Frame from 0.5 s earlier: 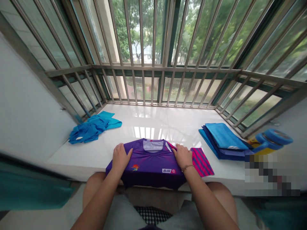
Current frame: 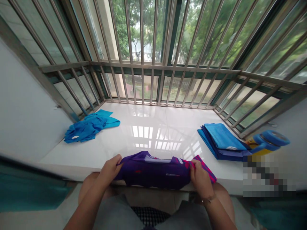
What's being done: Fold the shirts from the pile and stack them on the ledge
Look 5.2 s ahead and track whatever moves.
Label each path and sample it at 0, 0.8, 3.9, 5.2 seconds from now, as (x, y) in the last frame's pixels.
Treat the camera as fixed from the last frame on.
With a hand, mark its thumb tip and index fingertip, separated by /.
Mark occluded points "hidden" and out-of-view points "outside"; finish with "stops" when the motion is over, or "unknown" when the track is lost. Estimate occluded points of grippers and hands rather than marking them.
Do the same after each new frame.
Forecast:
purple jersey with pink striped sleeve: (153, 174) (161, 145) (153, 154) (153, 155)
left hand: (121, 161)/(118, 165) (135, 104)/(134, 93) (164, 134)/(164, 130) (163, 129)/(164, 123)
right hand: (191, 162)/(190, 162) (181, 99)/(187, 95) unknown

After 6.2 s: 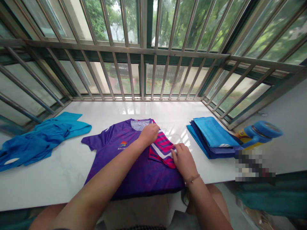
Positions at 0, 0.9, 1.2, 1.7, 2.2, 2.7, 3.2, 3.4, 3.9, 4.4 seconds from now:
purple jersey with pink striped sleeve: (138, 163) (131, 163) (131, 166) (132, 163) (136, 166) stops
left hand: (158, 132)/(159, 130) (147, 181)/(152, 165) (97, 146)/(94, 141) (87, 135)/(90, 131) (100, 164)/(107, 153) (103, 155)/(108, 147) (94, 154)/(103, 150) (94, 154)/(103, 150) (94, 154)/(103, 151) (100, 152)/(101, 151)
right hand: (172, 150)/(172, 149) (168, 160)/(170, 149) (149, 167)/(149, 153) (127, 182)/(127, 164) (128, 178)/(128, 167) (112, 155)/(113, 156) (101, 177)/(102, 173) (114, 170)/(114, 162) (119, 162)/(116, 162) (128, 161)/(132, 160)

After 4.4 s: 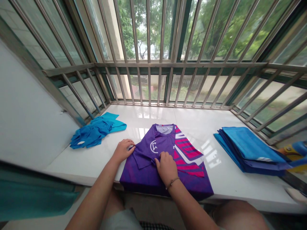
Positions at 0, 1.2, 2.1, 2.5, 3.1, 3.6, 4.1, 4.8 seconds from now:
left hand: (135, 147)/(135, 146) (132, 147)/(136, 146) (154, 130)/(156, 126) (152, 128)/(152, 122) (156, 129)/(155, 125) (153, 123)/(152, 124) (152, 129)/(152, 130) (138, 165)/(139, 168)
right hand: (157, 158)/(160, 158) (156, 157)/(157, 160) (157, 161)/(158, 162) (156, 162)/(157, 162) (174, 137)/(174, 131) (174, 125)/(174, 126) (183, 129)/(181, 130) (176, 163)/(175, 161)

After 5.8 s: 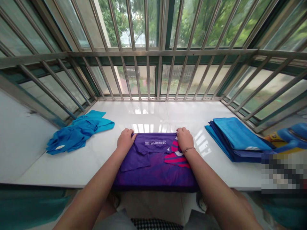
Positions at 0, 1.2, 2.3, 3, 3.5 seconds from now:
left hand: (136, 133)/(134, 133) (123, 138)/(122, 138) (125, 131)/(125, 132) (122, 178)/(126, 174) (117, 156)/(119, 149)
right hand: (177, 133)/(177, 132) (186, 145)/(185, 146) (182, 129)/(180, 130) (185, 180)/(181, 177) (188, 159)/(188, 148)

